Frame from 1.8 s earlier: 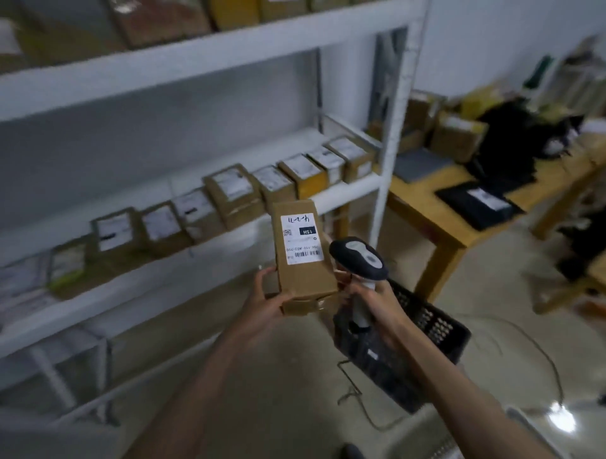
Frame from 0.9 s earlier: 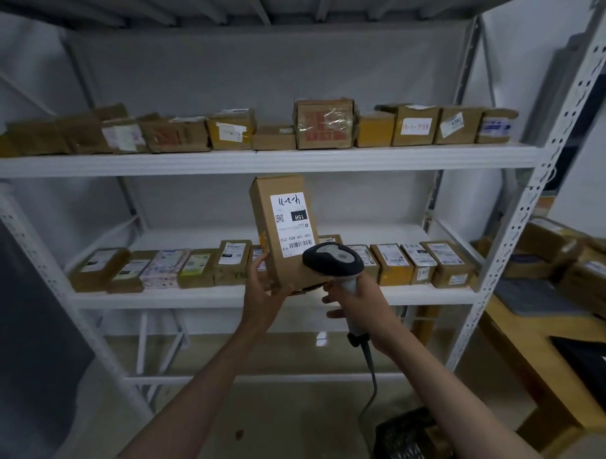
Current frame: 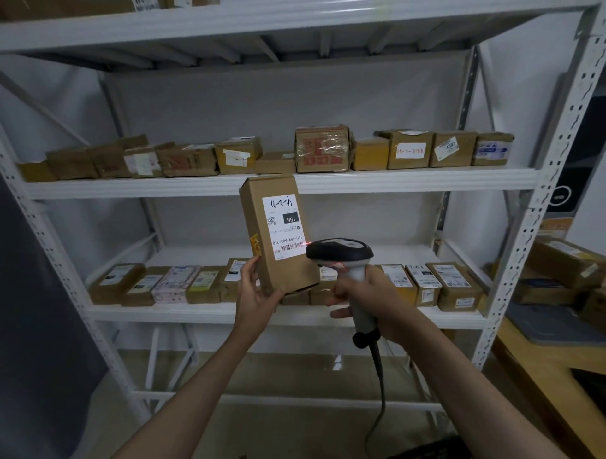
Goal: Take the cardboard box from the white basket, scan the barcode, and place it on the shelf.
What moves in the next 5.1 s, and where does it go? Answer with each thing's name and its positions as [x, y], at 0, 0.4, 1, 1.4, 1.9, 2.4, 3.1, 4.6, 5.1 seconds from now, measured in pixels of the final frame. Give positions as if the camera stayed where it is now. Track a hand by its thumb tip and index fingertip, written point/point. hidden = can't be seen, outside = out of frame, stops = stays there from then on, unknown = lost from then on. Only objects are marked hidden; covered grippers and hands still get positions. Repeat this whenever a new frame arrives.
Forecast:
handheld barcode scanner: [347, 261] [340, 181] [312, 2] outside outside outside [325, 30] outside outside
tall cardboard box with white label: [279, 234] [264, 164] outside outside outside outside outside hidden hidden
left hand: [288, 288]/[261, 257] [267, 224]/[239, 190] [237, 35]/[209, 1] outside outside outside [248, 20]/outside outside outside
right hand: [332, 285]/[331, 274] [324, 201]/[322, 188] [292, 37]/[295, 18] [276, 10]/outside outside [295, 13]/[296, 1] [309, 55]/[309, 48] outside outside

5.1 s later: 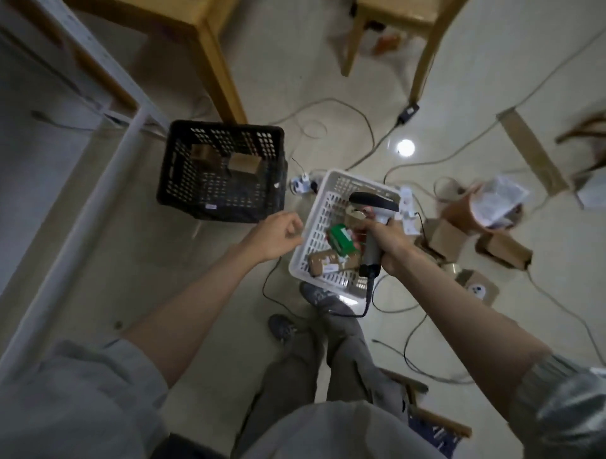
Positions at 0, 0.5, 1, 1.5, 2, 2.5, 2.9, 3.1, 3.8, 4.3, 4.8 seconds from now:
handheld barcode scanner: [376, 211] [397, 228] [380, 214] [370, 221] [319, 178] [107, 184] outside outside outside hidden hidden
cardboard box wrapped in yellowish tape: [356, 217] [356, 217] [364, 205] [346, 217] [271, 195] [62, 247] outside outside outside hidden hidden
left hand: [300, 238]/[300, 231] [347, 232]/[346, 231] [355, 211]/[344, 207] [335, 219]/[326, 221] [264, 202]/[249, 207] [25, 306]/[52, 295] outside outside unknown
right hand: [358, 231]/[361, 220] [384, 237]/[385, 234] [370, 221]/[369, 219] [361, 230]/[360, 229] [308, 197]/[307, 193] [93, 228]/[102, 212] outside outside outside unknown

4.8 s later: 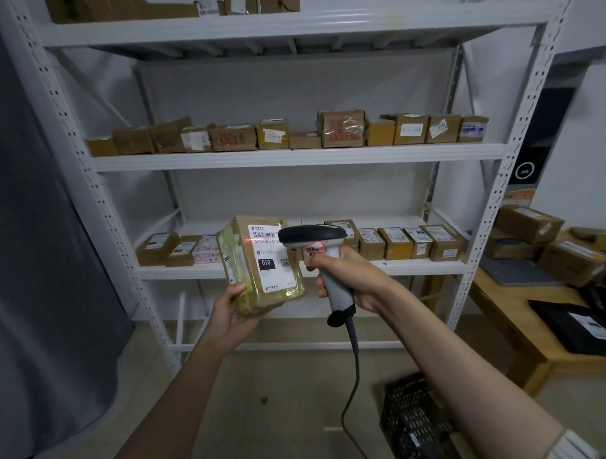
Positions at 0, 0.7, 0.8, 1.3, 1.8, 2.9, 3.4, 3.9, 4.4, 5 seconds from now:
handheld barcode scanner: [318, 244] [342, 107] [357, 87] [375, 21] outside outside [369, 3] [362, 36] [395, 126] [570, 333]
cardboard box wrapped in yellowish tape: [261, 264] [289, 114] [300, 91] [327, 33] outside outside outside outside hidden hidden
left hand: [254, 283]/[259, 268] [265, 124]/[254, 116] [272, 104]/[266, 95] [316, 48]/[293, 39] outside [338, 20]/outside [343, 15]/outside [330, 49]/[323, 23] [355, 151]/[352, 141] [461, 323]/[464, 322]
right hand: [305, 263]/[306, 260] [318, 125]/[322, 111] [332, 107]/[338, 91] [354, 38]/[358, 28] outside [356, 5]/[355, 2] [356, 15]/[354, 12] [349, 49]/[348, 42] [381, 138]/[382, 134] [541, 334]/[547, 329]

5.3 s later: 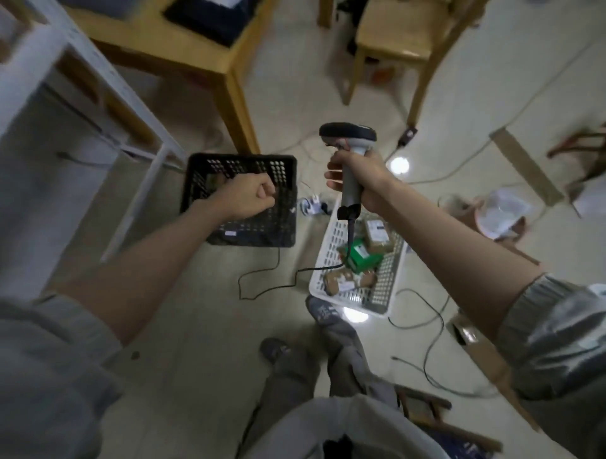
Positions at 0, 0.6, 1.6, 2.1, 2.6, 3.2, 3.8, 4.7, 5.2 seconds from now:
handheld barcode scanner: [350, 143] [385, 265] [371, 283] [372, 265] [301, 210] outside hidden hidden hidden
long cardboard box with torn labels: [348, 280] [348, 280] [352, 276] [348, 267] [264, 235] outside hidden hidden hidden
left hand: [274, 200]/[273, 197] [350, 272]/[348, 268] [345, 293]/[339, 267] [350, 285]/[334, 259] [265, 262]/[240, 228] outside unknown
right hand: [335, 163]/[333, 155] [374, 270]/[374, 269] [360, 282]/[360, 284] [361, 270]/[362, 267] [291, 228]/[287, 221] outside unknown

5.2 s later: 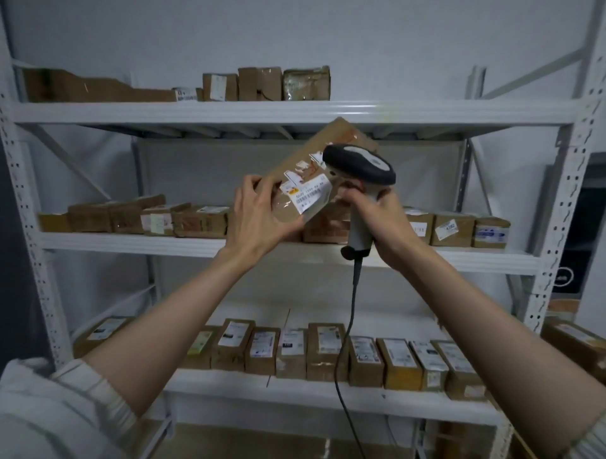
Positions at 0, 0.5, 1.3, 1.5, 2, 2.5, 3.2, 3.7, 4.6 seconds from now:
handheld barcode scanner: [361, 176] [401, 86] [402, 66] [399, 78] [398, 87] [404, 101] [442, 215] [526, 377] hidden
long cardboard box with torn labels: [316, 173] [366, 62] [357, 85] [353, 86] [351, 91] [352, 92] hidden hidden hidden
left hand: [304, 218]/[280, 180] [373, 101]/[329, 84] [372, 93]/[351, 67] [364, 89]/[354, 64] [359, 91]/[350, 75] [360, 107]/[351, 86] [394, 223]/[387, 216] [453, 379]/[447, 377] outside
right hand: [340, 190]/[346, 175] [375, 102]/[375, 95] [384, 77]/[383, 80] [382, 87]/[383, 91] [381, 100]/[384, 100] [389, 116]/[394, 117] [422, 226]/[424, 225] [502, 387]/[502, 388] unknown

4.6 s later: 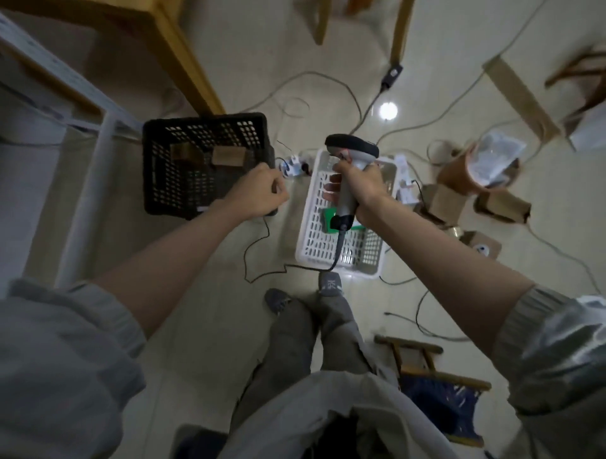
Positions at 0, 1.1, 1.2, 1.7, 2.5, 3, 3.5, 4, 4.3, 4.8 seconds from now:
handheld barcode scanner: [352, 157] [358, 233] [357, 233] [362, 232] [241, 187] outside hidden hidden hidden hidden
green box with white label: [333, 221] [346, 218] [347, 219] [344, 217] [200, 189] outside hidden hidden hidden hidden
left hand: [286, 193]/[283, 193] [331, 241]/[329, 214] [335, 237]/[330, 208] [343, 237]/[326, 207] [236, 216]/[173, 211] outside unknown
right hand: [335, 169]/[336, 171] [349, 232]/[348, 235] [349, 233]/[348, 235] [353, 232]/[353, 235] [223, 210]/[229, 201] outside unknown

